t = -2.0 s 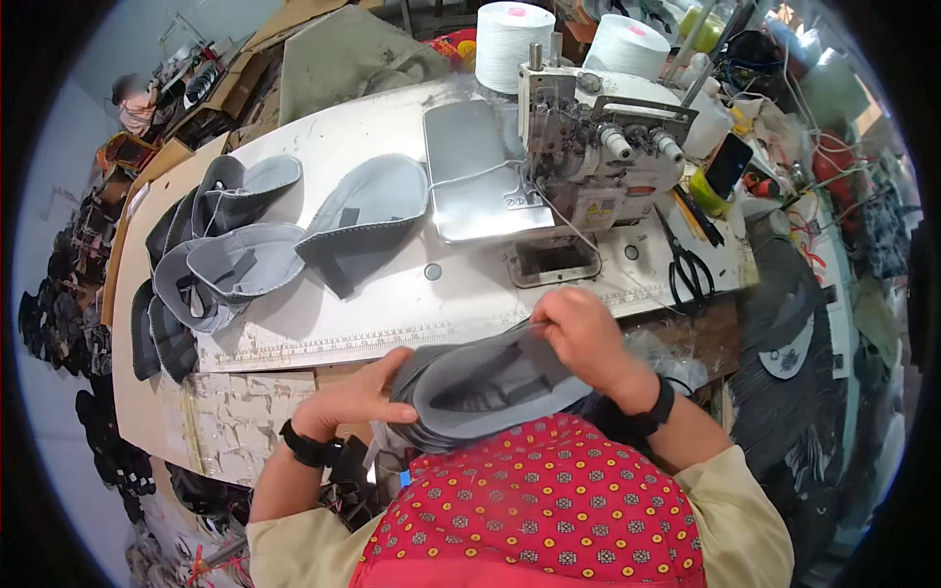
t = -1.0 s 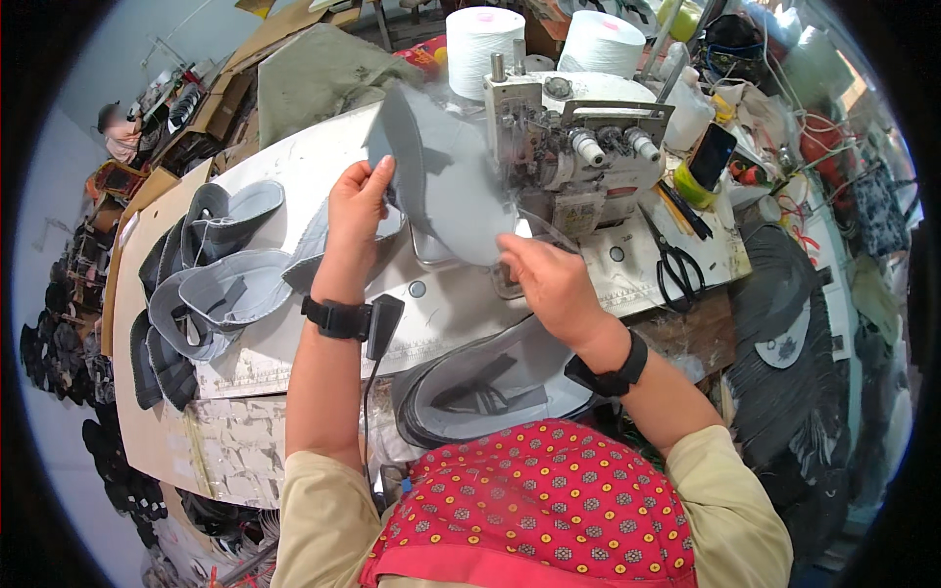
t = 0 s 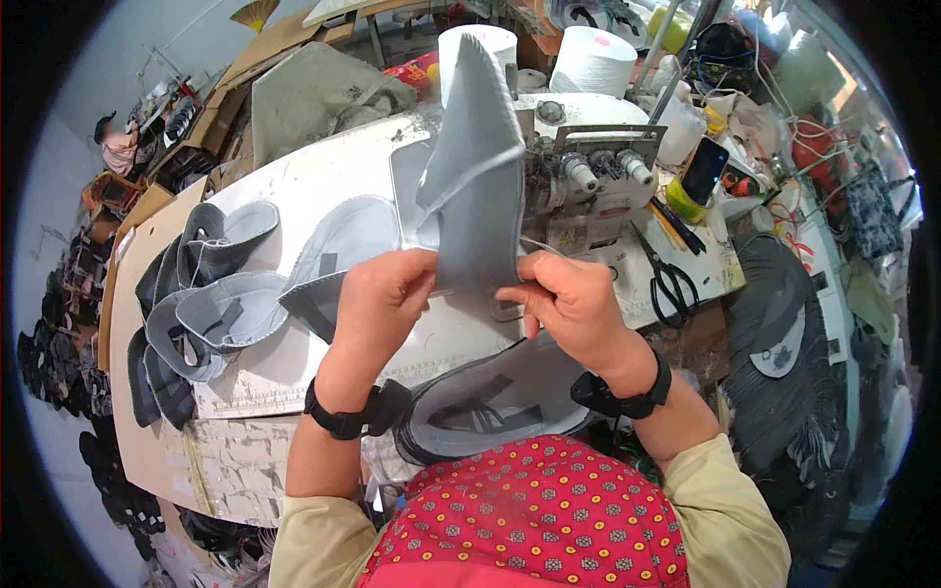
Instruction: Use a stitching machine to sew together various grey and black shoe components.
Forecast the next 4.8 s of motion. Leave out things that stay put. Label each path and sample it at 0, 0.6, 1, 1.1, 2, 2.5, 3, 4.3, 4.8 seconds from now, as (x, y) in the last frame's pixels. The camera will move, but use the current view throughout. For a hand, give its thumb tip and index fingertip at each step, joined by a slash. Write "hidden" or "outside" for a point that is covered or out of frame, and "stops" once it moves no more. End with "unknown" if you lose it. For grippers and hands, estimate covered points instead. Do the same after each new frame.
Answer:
grey and black shoe upper: (475, 184) (463, 263) (432, 210) (422, 204) (389, 181) (240, 304) stops
grey and black shoe upper: (493, 400) (493, 400) (493, 400) (493, 400) (482, 408) (481, 244) (414, 211) (479, 181) (450, 207)
left hand: (421, 289)/(431, 267) (430, 243)/(426, 234) (383, 192)/(391, 194) (378, 200)/(383, 204) (336, 211)/(338, 228) (353, 219)/(377, 244) (388, 203)/(380, 241) (437, 250)/(426, 214) (371, 202)/(384, 196)
right hand: (509, 296)/(514, 284) (531, 307)/(514, 289) (515, 300)/(511, 283) (512, 288)/(507, 272) (549, 371)/(553, 354) (519, 258)/(505, 252) (511, 269)/(505, 254) (511, 273)/(511, 257) (521, 303)/(518, 290)

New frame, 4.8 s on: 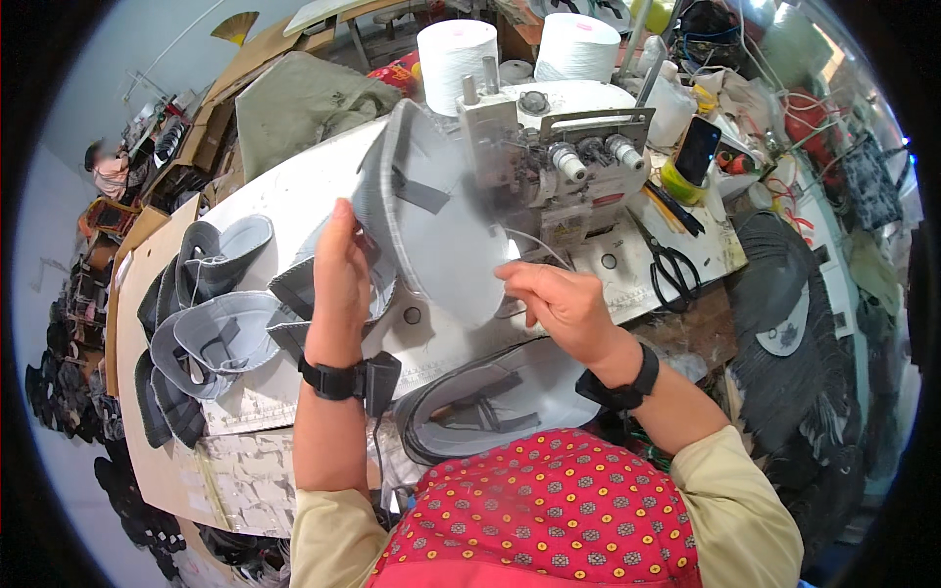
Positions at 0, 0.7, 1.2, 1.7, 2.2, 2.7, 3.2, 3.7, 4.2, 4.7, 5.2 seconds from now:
grey and black shoe upper: (429, 213) (409, 257) (364, 195) (275, 267) stops
grey and black shoe upper: (497, 400) (497, 400) (497, 400) (486, 422) (527, 380) (451, 239) (388, 232) (449, 240) (454, 152) (443, 253) (396, 212)
left hand: (360, 209)/(372, 202) (450, 324)/(460, 291) (333, 227)/(332, 244) (458, 377)/(459, 362) (431, 363)/(430, 340) (351, 236)/(374, 235) (370, 234)/(362, 264) (446, 317)/(455, 291) (426, 237)/(412, 212) (386, 239)/(397, 222) (363, 207)/(365, 215)
right hand: (519, 299)/(514, 286) (528, 289)/(534, 261) (540, 361)/(542, 338) (515, 355)/(522, 346) (589, 284)/(594, 272) (515, 248)/(501, 244) (500, 285)/(499, 254) (515, 289)/(511, 271) (493, 280)/(502, 268) (528, 304)/(510, 302) (505, 274)/(501, 257)

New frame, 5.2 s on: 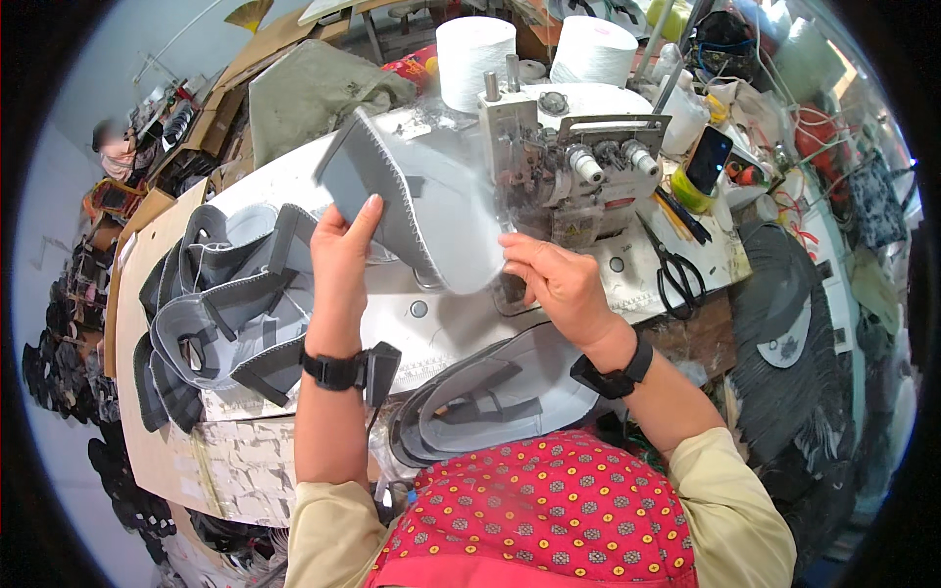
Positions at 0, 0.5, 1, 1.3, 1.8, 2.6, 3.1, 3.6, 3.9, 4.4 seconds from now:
grey and black shoe upper: (415, 203) (440, 239) (339, 211) (307, 240) (286, 299) stops
grey and black shoe upper: (497, 394) (497, 394) (497, 394) (497, 394) (526, 395) (537, 383) (483, 238) (415, 205) (408, 252) (478, 187)
left hand: (376, 198)/(377, 206) (462, 301)/(470, 273) (315, 223)/(322, 235) (266, 250)/(262, 276) (463, 392)/(476, 369) (426, 321)/(436, 339) (375, 229)/(396, 236) (373, 201)/(371, 224) (418, 283)/(424, 314) (429, 281)/(436, 256)
right hand: (515, 272)/(512, 254) (593, 240)/(581, 222) (815, 217)/(809, 191) (808, 207)/(801, 178) (813, 162)/(801, 122) (575, 315)/(597, 288) (521, 252)/(509, 246) (499, 281)/(507, 249) (515, 262)/(522, 238) (519, 292)/(527, 284)

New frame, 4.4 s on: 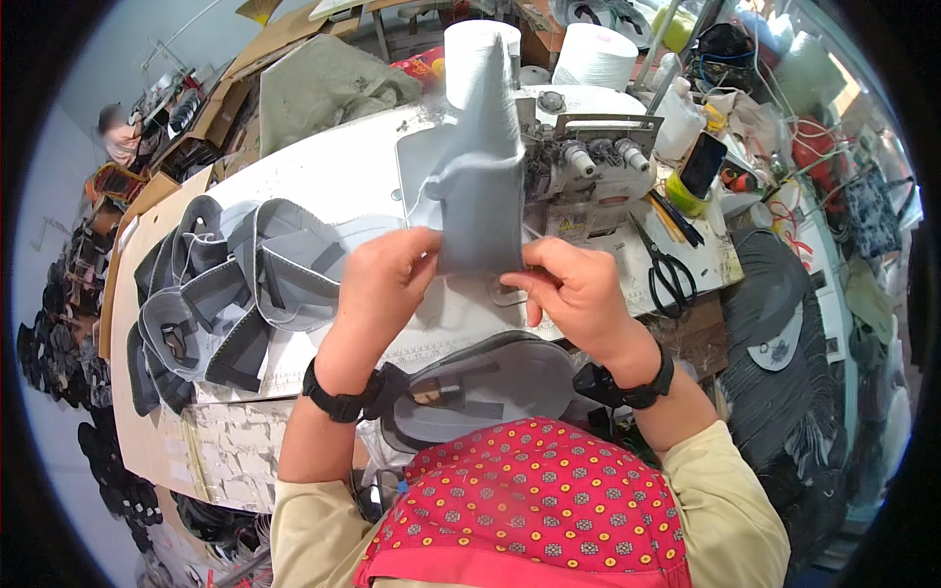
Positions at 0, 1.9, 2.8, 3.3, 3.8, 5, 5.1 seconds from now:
grey and black shoe upper: (294, 265) (294, 265) (169, 291) (179, 306) stops
grey and black shoe upper: (478, 176) (449, 226) (362, 271) (296, 219) (293, 242) stops
grey and black shoe upper: (478, 387) (478, 387) (456, 394) (522, 340) (465, 216) (464, 187) (474, 161)
grey and black shoe upper: hidden hidden hidden (434, 351) (489, 353) stops
bunch of grey and black shoe uppers: (176, 304) (176, 304) (139, 320) (130, 311) stops
left hand: (427, 267)/(434, 242) (453, 288)/(456, 279) (220, 283)/(200, 269) (299, 261)/(301, 242) (370, 176)/(399, 186) (425, 271)/(435, 250) (416, 234)/(413, 209)
right hand: (513, 278)/(521, 270) (526, 299)/(534, 280) (557, 373)/(560, 359) (589, 271)/(568, 241) (519, 232)/(510, 223) (516, 279)/(519, 264) (500, 269)/(506, 256)

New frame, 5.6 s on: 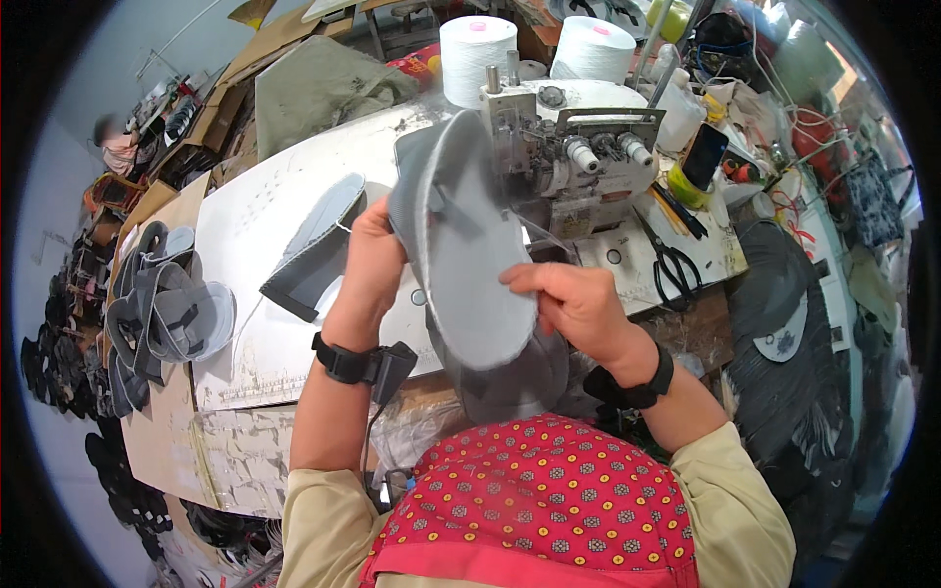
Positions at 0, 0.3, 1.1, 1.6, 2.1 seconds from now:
grey and black shoe upper: (313, 257) (313, 257) (313, 257) (212, 297) (229, 291)
grey and black shoe upper: (463, 243) (449, 190) (425, 158) (293, 232) (293, 232)
grey and black shoe upper: (512, 382) (512, 382) (501, 354) (502, 352) (440, 198)
left hand: (430, 222)/(436, 207) (382, 177)/(393, 184) (431, 208)/(428, 211) (277, 240)/(266, 260) (388, 169)/(396, 188)
right hand: (534, 294)/(520, 281) (519, 283)/(516, 270) (555, 344)/(569, 323) (566, 276)/(557, 267) (509, 261)/(506, 245)

